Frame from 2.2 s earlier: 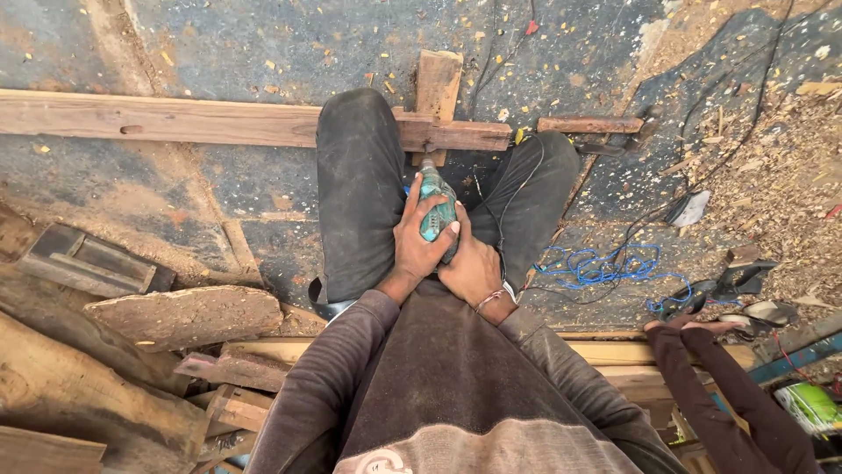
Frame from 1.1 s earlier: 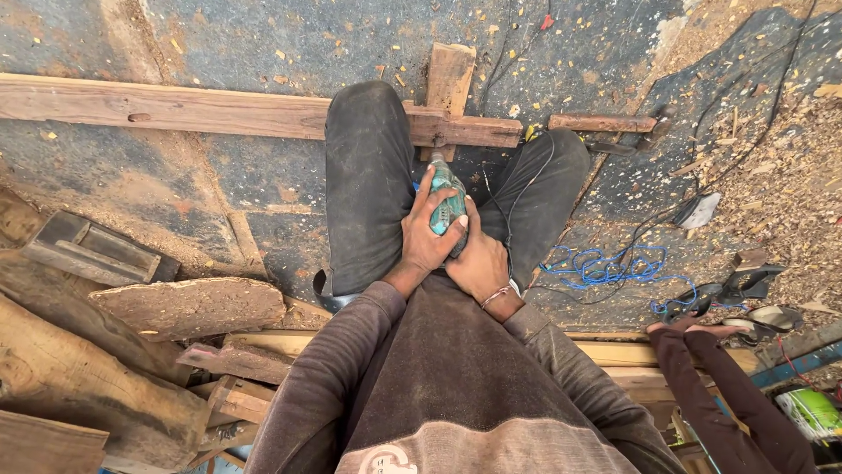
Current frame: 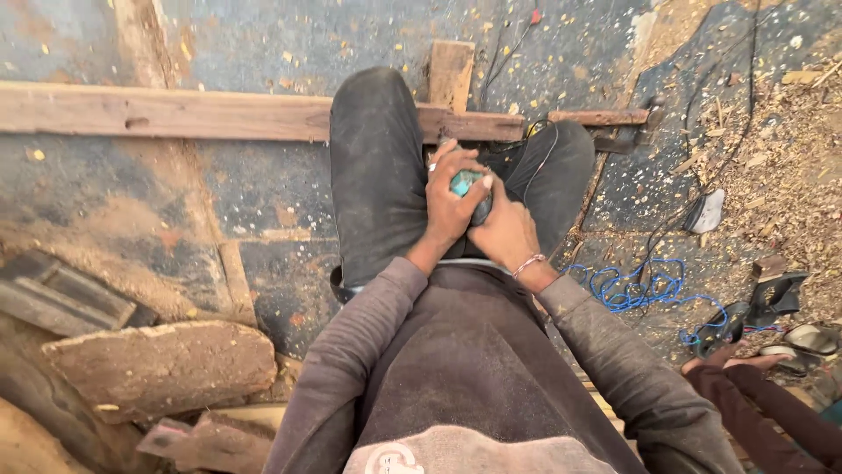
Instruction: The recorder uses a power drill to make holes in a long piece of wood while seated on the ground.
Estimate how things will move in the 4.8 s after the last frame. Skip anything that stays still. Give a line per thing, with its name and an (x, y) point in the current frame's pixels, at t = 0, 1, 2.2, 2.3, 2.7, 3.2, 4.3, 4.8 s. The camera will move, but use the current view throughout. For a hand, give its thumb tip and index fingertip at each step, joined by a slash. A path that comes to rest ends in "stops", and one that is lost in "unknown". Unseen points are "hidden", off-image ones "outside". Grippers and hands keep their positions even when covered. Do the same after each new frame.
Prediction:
teal corded power drill: (466, 184) (468, 187) (470, 177) (468, 175) (473, 181) (483, 188) (504, 167) (501, 177)
left hand: (489, 183)/(481, 172) (489, 189)/(480, 176) (490, 177)/(481, 167) (490, 179)/(482, 168) (491, 183)/(484, 170) (501, 163)/(489, 153) (526, 133)/(513, 124) (522, 173)/(499, 151)
right hand: (472, 221)/(491, 172) (472, 226)/(492, 171) (486, 221)/(493, 161) (481, 225)/(494, 166) (472, 219)/(494, 166) (474, 224)/(500, 173) (495, 208)/(503, 165) (498, 222)/(513, 175)

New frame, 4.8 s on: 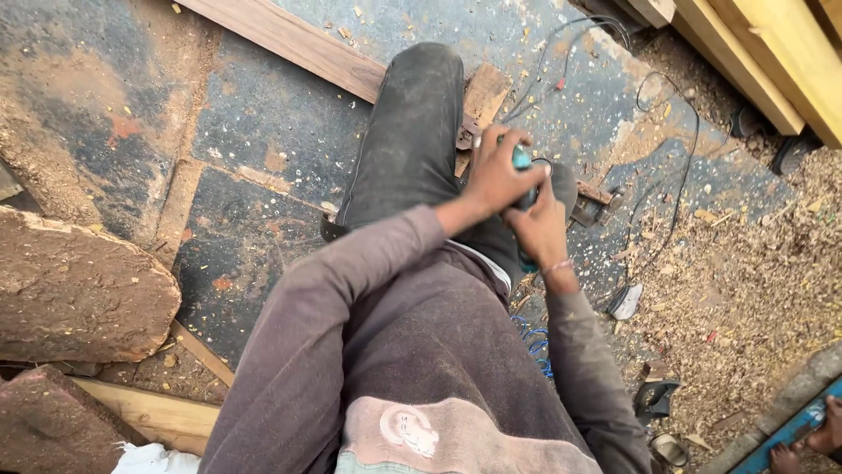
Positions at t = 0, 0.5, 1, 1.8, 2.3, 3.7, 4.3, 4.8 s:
teal corded power drill: (522, 169) (508, 169) (508, 170) (505, 171) (511, 165) (509, 134) (516, 124) (516, 120)
left hand: (542, 172)/(527, 147) (540, 206)/(524, 167) (539, 204)/(522, 166) (538, 201)/(519, 164) (543, 191)/(519, 152) (538, 149)/(504, 124) (548, 136)/(511, 115) (547, 131)/(512, 112)
right hand: (508, 208)/(533, 171) (504, 218)/(530, 184) (499, 217)/(527, 180) (498, 217)/(527, 178) (511, 204)/(531, 163) (506, 183)/(529, 136) (523, 171)/(539, 122) (524, 166)/(539, 116)

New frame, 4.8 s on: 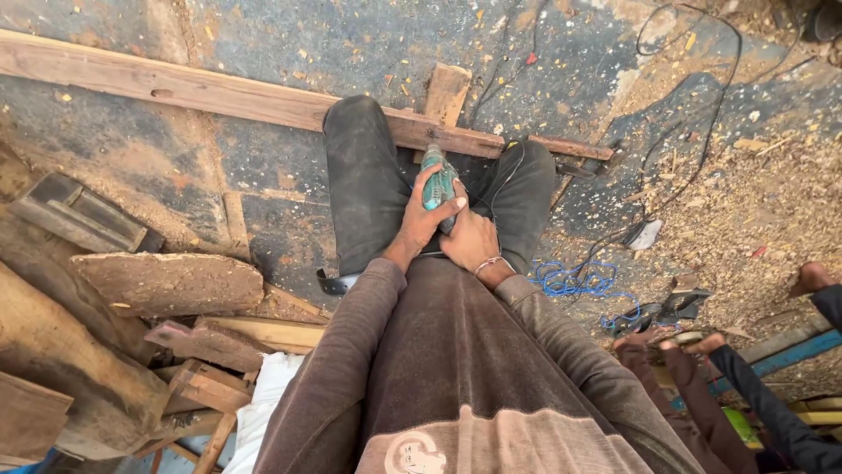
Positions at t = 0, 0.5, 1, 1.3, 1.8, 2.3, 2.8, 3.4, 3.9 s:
right hand: (446, 229)/(460, 177) (442, 229)/(460, 173) (448, 228)/(465, 176) (446, 225)/(463, 173) (446, 225)/(458, 194) (443, 224)/(460, 174) stops

